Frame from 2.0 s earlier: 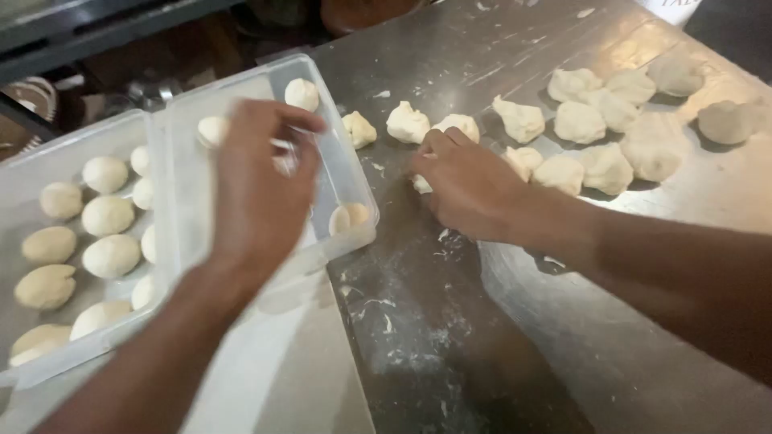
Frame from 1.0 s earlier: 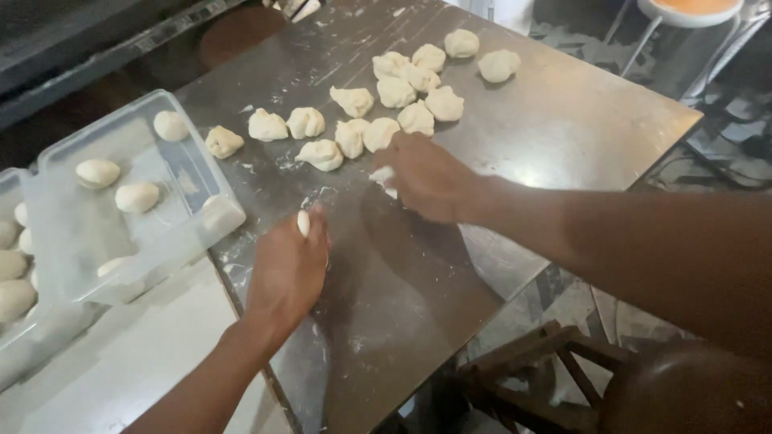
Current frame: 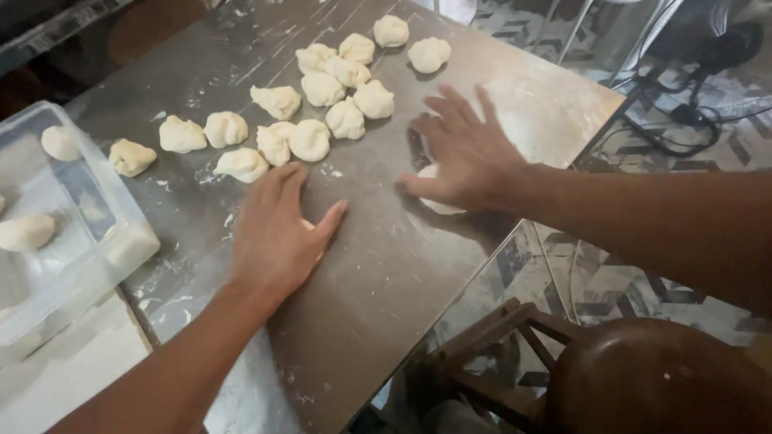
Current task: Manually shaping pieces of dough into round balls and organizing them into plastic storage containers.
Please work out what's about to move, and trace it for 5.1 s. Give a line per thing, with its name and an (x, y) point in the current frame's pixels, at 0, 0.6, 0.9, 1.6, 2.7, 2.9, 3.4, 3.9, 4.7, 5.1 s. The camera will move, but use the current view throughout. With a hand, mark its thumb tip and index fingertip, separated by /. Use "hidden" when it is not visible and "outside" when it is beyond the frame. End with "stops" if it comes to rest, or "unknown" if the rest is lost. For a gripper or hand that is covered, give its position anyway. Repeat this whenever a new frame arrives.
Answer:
small dough ball: (303, 229) (284, 231) (276, 231) (296, 201) (259, 272) (265, 270) (280, 268) (263, 230) (255, 260) (51, 226)
white dough ball: (439, 190) (437, 168) (436, 156) (406, 157) (439, 201) (448, 196) (470, 184) (447, 155) (366, 172) (115, 146)
left hand: (337, 202)/(307, 173) (352, 186)/(347, 156) (296, 212)/(284, 184) (316, 180)/(305, 171) (267, 271)/(258, 238) (350, 210)/(348, 203) (297, 258)/(292, 236) (284, 227)/(260, 209) (277, 274)/(253, 254) (66, 229)/(38, 211)
right hand: (403, 185)/(419, 119) (363, 187)/(373, 138) (419, 168)/(439, 115) (384, 154)/(386, 110) (433, 214)/(422, 189) (368, 211)/(360, 178) (451, 201)/(451, 193) (440, 167)/(436, 148) (365, 198)/(358, 158) (133, 167)/(100, 144)

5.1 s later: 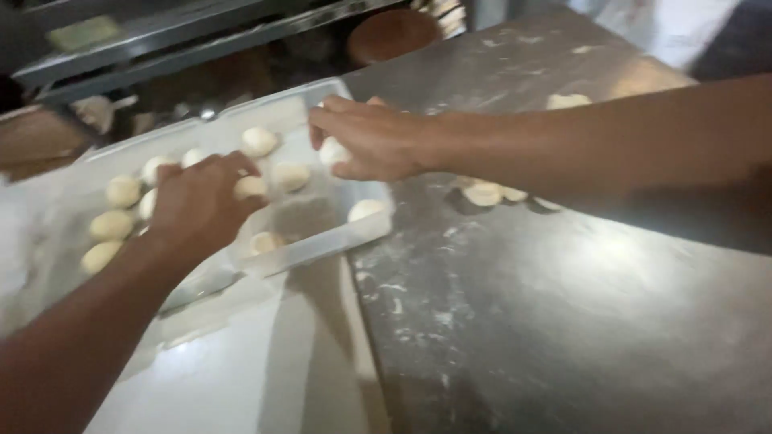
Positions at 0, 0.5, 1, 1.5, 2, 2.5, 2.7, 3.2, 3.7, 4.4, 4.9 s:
small dough ball: (250, 189) (253, 198) (226, 223) stops
white dough ball: (335, 152) (309, 188) stops
oblong dough piece: (455, 219) (454, 219) (454, 219) (394, 268) (362, 304) (471, 319) (468, 287) (468, 346) (491, 260) hidden hidden
creased dough piece: (437, 162) (437, 162) (437, 162) (425, 157) (490, 194) (552, 259) (581, 290) (666, 380) (676, 263) (648, 318) (627, 360)
left hand: (264, 203)/(251, 178) (275, 205)/(258, 178) (430, 252)/(408, 190) (388, 275)/(410, 276) (380, 287)/(376, 302) (586, 325)/(584, 290) (577, 265)/(559, 252) (482, 346)/(467, 289) (520, 257)/(508, 233) (575, 255)/(563, 239) (503, 345)/(524, 312)
right hand: (340, 174)/(324, 144) (376, 140)/(378, 120) (451, 196)/(455, 194) (433, 157)/(429, 126) (487, 173)/(485, 178) (598, 320)/(625, 299) (600, 273)/(647, 237) (651, 386)/(662, 323) (643, 259)/(682, 208) (594, 244)/(610, 201) (592, 360)/(605, 306)

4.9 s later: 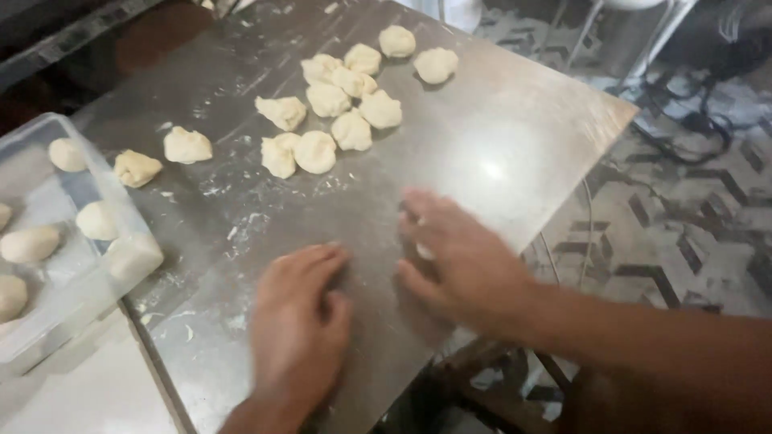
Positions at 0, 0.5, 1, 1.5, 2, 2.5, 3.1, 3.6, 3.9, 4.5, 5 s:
oblong dough piece: hidden (261, 231) (263, 249) (266, 268) (293, 229) (277, 249) outside (4, 231) outside stops
creased dough piece: (425, 250) (439, 172) (449, 197) (458, 221) (411, 190) (405, 205) (58, 140) (113, 178) (90, 176) stops
lumpy dough piece: (187, 146) (187, 146) (187, 146) (187, 146) (187, 146) (187, 146) (187, 146) (187, 146) (177, 140) (154, 166) (221, 144)
yellowish dough piece: (136, 168) (136, 168) (136, 168) (136, 168) (136, 168) (136, 168) (136, 168) (136, 168) (136, 168) (104, 166) (159, 156)
left hand: (328, 286)/(333, 250) (290, 218)/(276, 198) (342, 210)/(326, 202) (272, 262)/(263, 245) (322, 223)/(302, 206) (298, 256)/(280, 249) outside (19, 248)/outside (2, 228)/outside (147, 352)/(152, 332) (197, 308)/(210, 290)
right hand: (409, 263)/(409, 216) (431, 183)/(434, 144) (356, 226)/(357, 183) (443, 236)/(439, 196) (388, 217)/(414, 183) (401, 232)/(398, 191) (91, 150)/(40, 119) (122, 183)/(88, 151) (203, 156)/(185, 130) (135, 166)/(132, 164) (214, 136)/(214, 144)

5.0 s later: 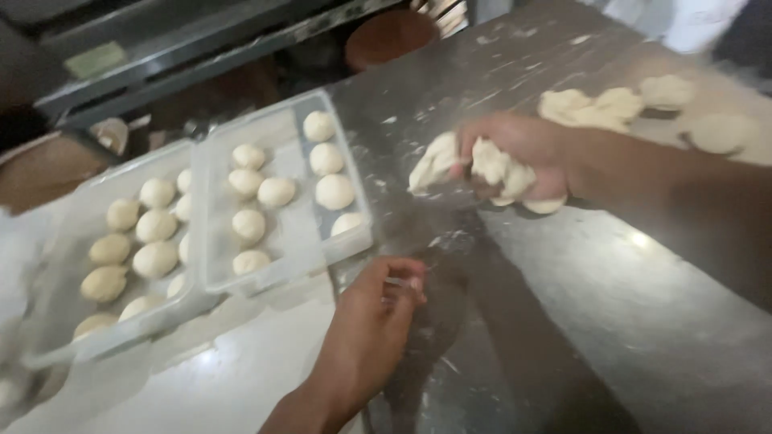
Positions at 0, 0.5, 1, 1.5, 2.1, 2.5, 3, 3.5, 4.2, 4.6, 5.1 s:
lumpy dough piece: (501, 169) (742, 291) (760, 297) outside (766, 277) (761, 262) outside outside outside outside outside
yellowish dough piece: (435, 163) (516, 259) (532, 258) (546, 256) hidden hidden hidden (567, 223) (527, 235) (505, 242) (512, 246)
left hand: (411, 292)/(419, 279) (494, 232)/(483, 257) (591, 279)/(607, 253) (533, 243)/(512, 209) (596, 278)/(600, 243) (558, 213)/(534, 207) (591, 305)/(611, 267) (568, 213)/(547, 208) (628, 212)/(616, 198) (497, 238)/(491, 209) (631, 226)/(622, 215)
right hand: (458, 151)/(455, 158) (608, 226)/(598, 233) (629, 285)/(628, 273) (673, 270)/(673, 230) (602, 294)/(616, 243) (652, 252)/(673, 185) (649, 304)/(671, 259) (705, 218)/(719, 188) (636, 236)/(636, 194) (746, 267)/(757, 229) (629, 245)/(635, 200)

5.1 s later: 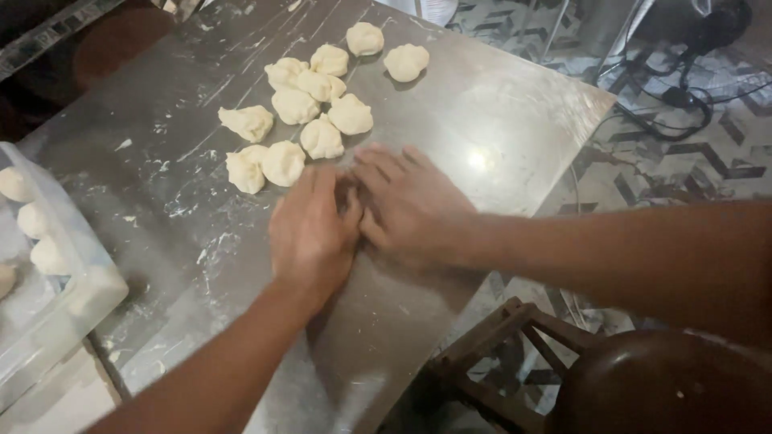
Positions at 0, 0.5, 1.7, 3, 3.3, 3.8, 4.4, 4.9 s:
lumpy dough piece: (464, 190) (466, 194) (356, 243) outside outside outside outside outside
yellowish dough piece: (233, 264) (245, 266) hidden (20, 302) (38, 312) (30, 329) stops
oval dough ball: outside outside outside outside outside outside (17, 305) (17, 305)
left hand: (353, 194)/(344, 186) (261, 261)/(250, 239) (305, 243)/(294, 229) (29, 306)/(17, 295) (13, 306)/(22, 311) outside outside outside
right hand: (362, 211)/(358, 165) (454, 202)/(452, 168) (337, 238)/(339, 195) outside outside (1, 295)/(7, 267) (5, 250)/outside (139, 132)/(143, 109)

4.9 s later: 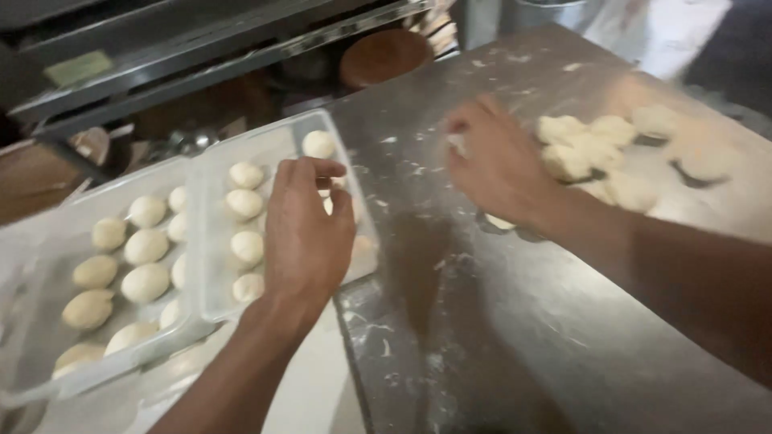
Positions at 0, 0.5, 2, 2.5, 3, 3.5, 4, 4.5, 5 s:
lumpy dough piece: (287, 200) (281, 216) stops
folded dough piece: (499, 221) (499, 221) (439, 401) (441, 330) (443, 276) (445, 292) (447, 311) (457, 317) (467, 324)
plump dough piece: (545, 233) (552, 257) (658, 301) (714, 316) outside outside outside (659, 302) (765, 375)
left hand: (339, 187)/(336, 174) (492, 325)/(496, 313) outside/(474, 395) (606, 280)/(598, 247) (471, 292)/(480, 246) (612, 291)/(600, 258) (474, 326)/(466, 284) (584, 262)/(574, 252) (495, 348)/(506, 320)
right hand: (449, 153)/(455, 133) (552, 282)/(549, 231) (624, 292)/(642, 303) (614, 294)/(657, 258) (753, 337)/(769, 301) (626, 308)/(639, 263) (753, 361)/(766, 321) (644, 297)/(656, 248) (739, 377)/(734, 342)

